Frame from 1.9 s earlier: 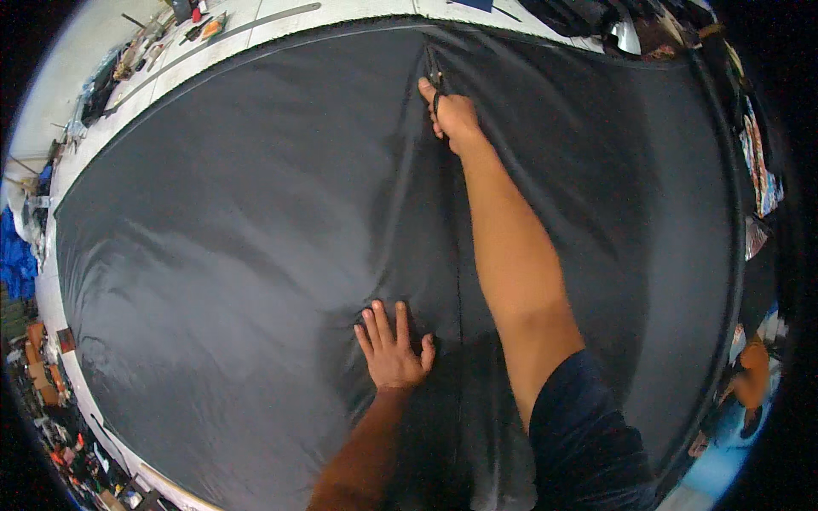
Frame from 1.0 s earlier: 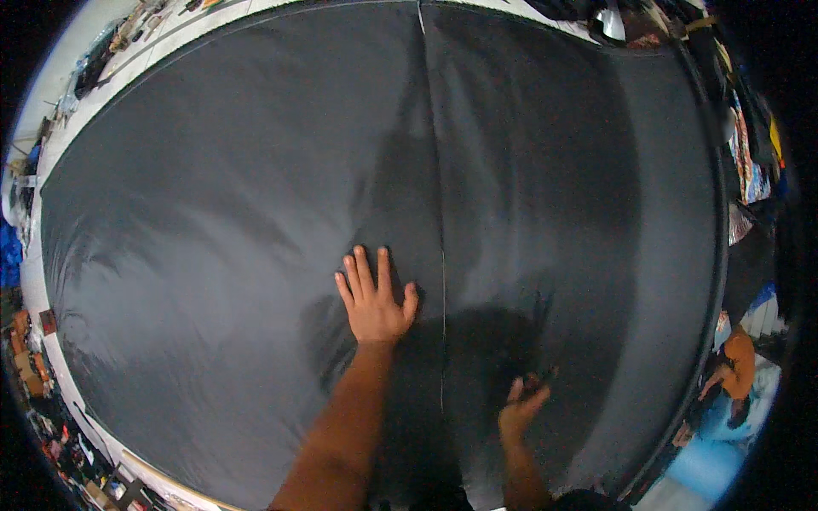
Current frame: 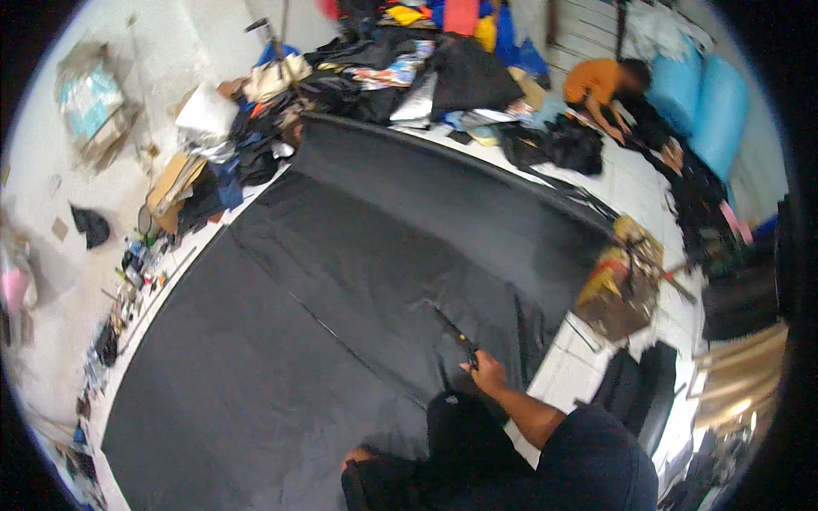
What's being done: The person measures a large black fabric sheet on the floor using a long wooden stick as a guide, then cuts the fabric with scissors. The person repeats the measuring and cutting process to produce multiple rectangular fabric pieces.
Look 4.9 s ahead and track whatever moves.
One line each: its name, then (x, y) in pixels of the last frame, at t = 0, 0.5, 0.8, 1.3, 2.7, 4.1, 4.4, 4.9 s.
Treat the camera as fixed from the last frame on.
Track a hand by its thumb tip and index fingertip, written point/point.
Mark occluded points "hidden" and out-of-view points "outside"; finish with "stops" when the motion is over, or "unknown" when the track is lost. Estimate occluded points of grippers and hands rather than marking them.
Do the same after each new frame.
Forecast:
large black-handled scissors: (463, 340) (552, 412) (550, 417) (541, 429) stops
black fabric sheet with silver backing on a roll: (415, 249) (415, 249) (415, 249) (440, 284) (382, 83) (282, 256) (239, 240) (202, 225)
left hand: (333, 487)/(328, 487) outside outside outside (299, 110)/(317, 110) (142, 293)/(152, 298) (136, 264)/(150, 274) (124, 223)/(139, 231)
right hand: (467, 367)/(481, 360) (534, 431)/(538, 427) (514, 420)/(513, 406) (507, 368)/(510, 370) (485, 130)/(485, 129) outside (226, 495)/(251, 502) (202, 480)/(223, 487)

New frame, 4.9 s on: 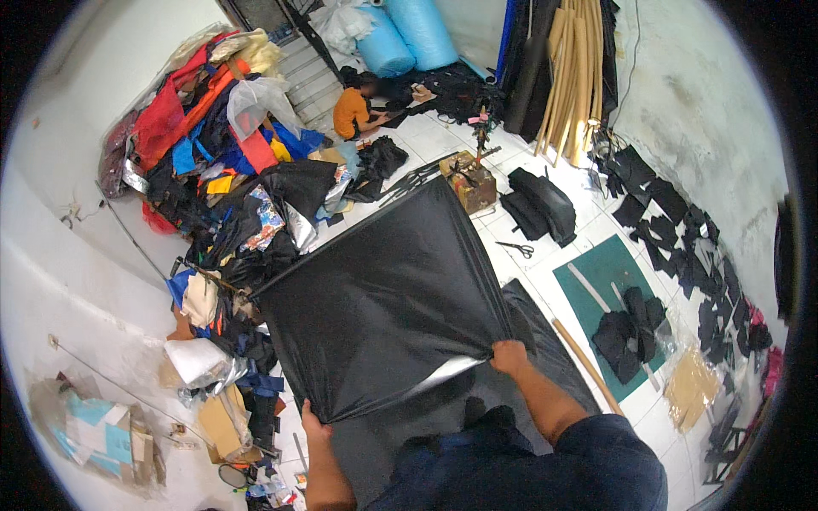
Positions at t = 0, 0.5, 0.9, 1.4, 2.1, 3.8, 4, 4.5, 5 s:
black fabric sheet with silver backing on a roll: (381, 300) (367, 343) (397, 405) (399, 408) (449, 490) outside outside outside outside
left hand: (306, 400)/(317, 394) (321, 426)/(329, 422) outside/(387, 507) outside/(392, 507) outside outside outside outside unknown
right hand: (493, 362)/(496, 352) (508, 367)/(513, 357) (564, 440)/(568, 435) (566, 434)/(574, 421) (599, 481)/(603, 473) outside outside unknown

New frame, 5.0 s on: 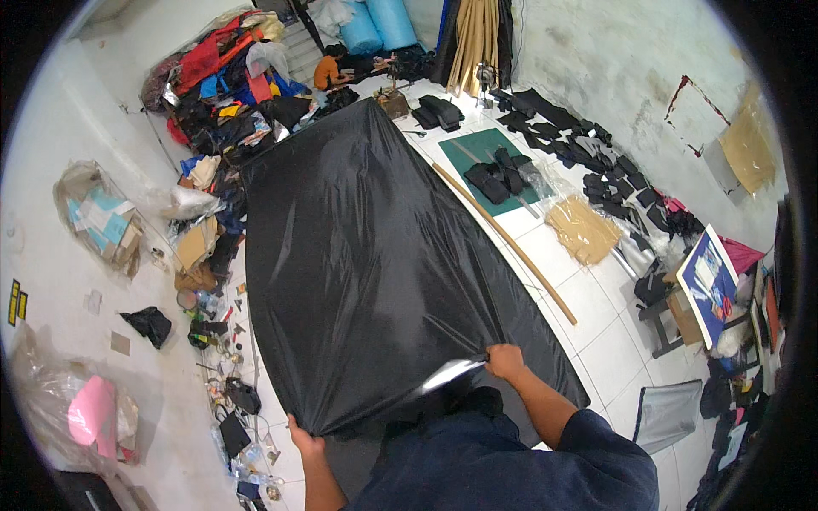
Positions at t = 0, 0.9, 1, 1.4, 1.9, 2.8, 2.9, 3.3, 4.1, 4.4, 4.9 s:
black fabric sheet with silver backing on a roll: (364, 262) (365, 283) (381, 314) (446, 379) (446, 384) (446, 399) (445, 395) (439, 391) (430, 377) (426, 372) (427, 379)
left hand: (288, 413)/(300, 406) (286, 446)/(295, 434) (312, 484)/(319, 473) outside outside outside/(405, 506) (398, 506)/(401, 499) (386, 509)/(388, 498) (368, 498)/(364, 500) (397, 485)/(396, 485) (410, 480)/(413, 481)
right hand: (487, 365)/(491, 357) (502, 399)/(504, 395) (522, 423)/(523, 420) (571, 504)/(574, 498) (588, 478)/(586, 472) (561, 436)/(557, 430) (558, 433)/(556, 428) (565, 423)/(565, 418) (557, 421)/(552, 413) (555, 415)/(550, 408) (538, 425)/(536, 415)

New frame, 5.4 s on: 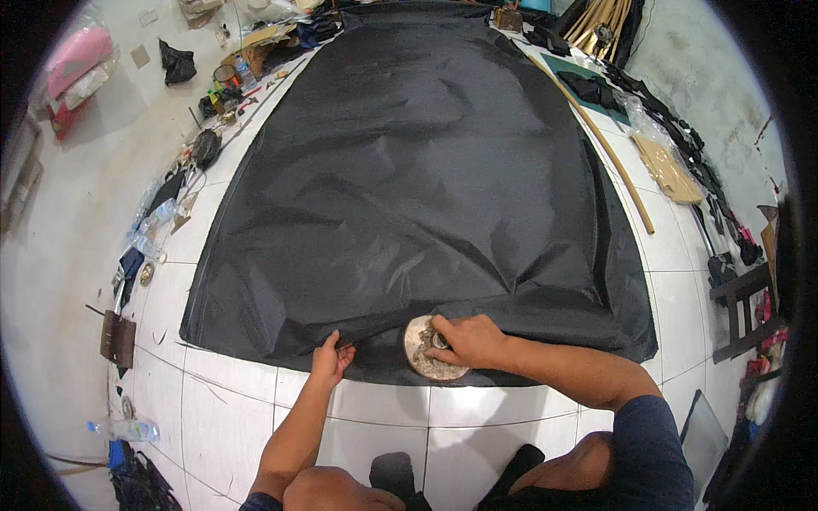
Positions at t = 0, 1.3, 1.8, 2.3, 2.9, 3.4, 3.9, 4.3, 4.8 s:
black fabric sheet with silver backing on a roll: (415, 179) (487, 228) (485, 226) (499, 228) (488, 232) (428, 265) stops
concrete-filled red can weight: (436, 347) (463, 466) (463, 466) (463, 466) (463, 466) (463, 466) (462, 465) (466, 463) (484, 357)
left hand: (334, 331)/(342, 337) (297, 339)/(289, 341) (281, 344)/(268, 343) (290, 342)/(261, 330) (326, 355)/(306, 331) (330, 357)/(312, 332) (349, 359)/(326, 332) unknown
right hand: (431, 353)/(442, 329) (644, 332)/(653, 343) (638, 333)/(645, 331) (657, 330)/(660, 331) (643, 340)/(647, 345) (650, 342)/(661, 341) (479, 486)/(464, 466) (478, 480)/(477, 462) (486, 367)/(499, 351)

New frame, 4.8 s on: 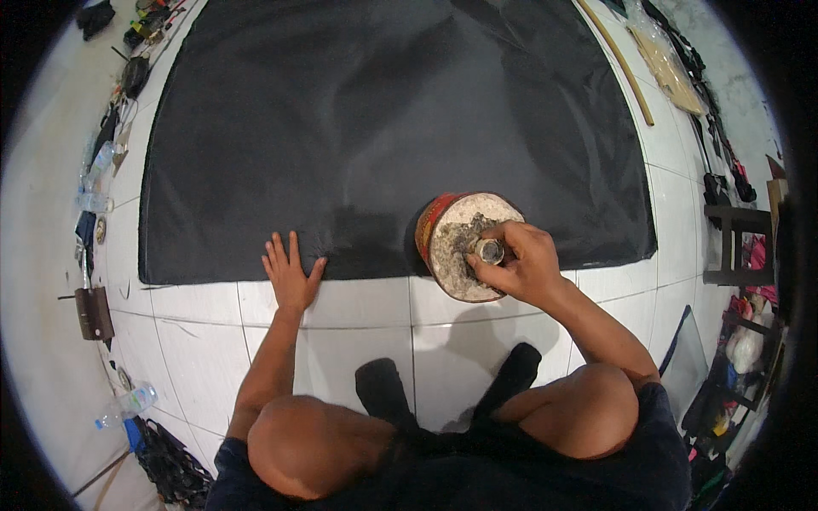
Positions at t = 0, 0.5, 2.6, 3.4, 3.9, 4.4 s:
right hand: (475, 260)/(491, 240) (458, 231)/(479, 215) (722, 430)/(710, 437) unknown

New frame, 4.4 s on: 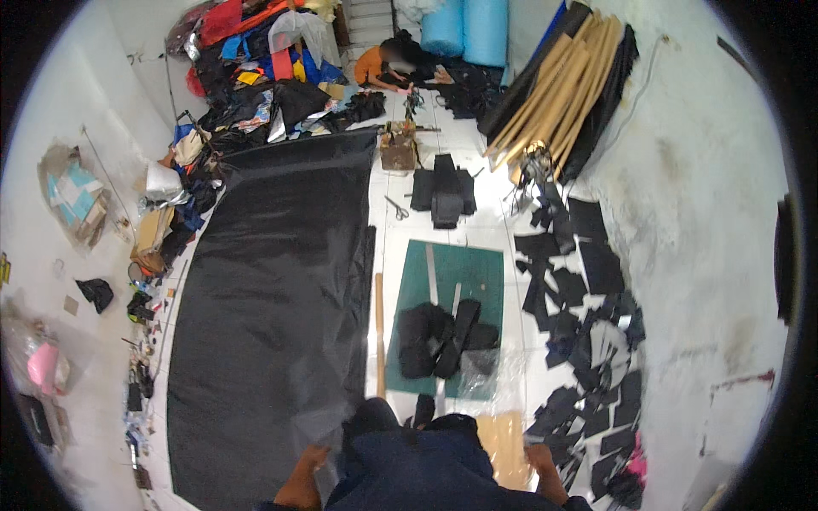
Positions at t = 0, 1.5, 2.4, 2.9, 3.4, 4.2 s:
black fabric sheet with silver backing on a roll: (275, 307) (275, 307) (291, 234) (307, 257) (297, 241) (297, 238)
left hand: (322, 449)/(318, 451) (421, 244)/(425, 249) (340, 341)/(337, 354) (345, 357)/(348, 371) (343, 371)/(345, 371) (345, 352)/(347, 360)
right hand: (517, 448)/(520, 451) (390, 198)/(398, 201) (333, 195)/(332, 196) (354, 200)/(357, 190) (352, 207)/(355, 208) (358, 201)/(363, 201)

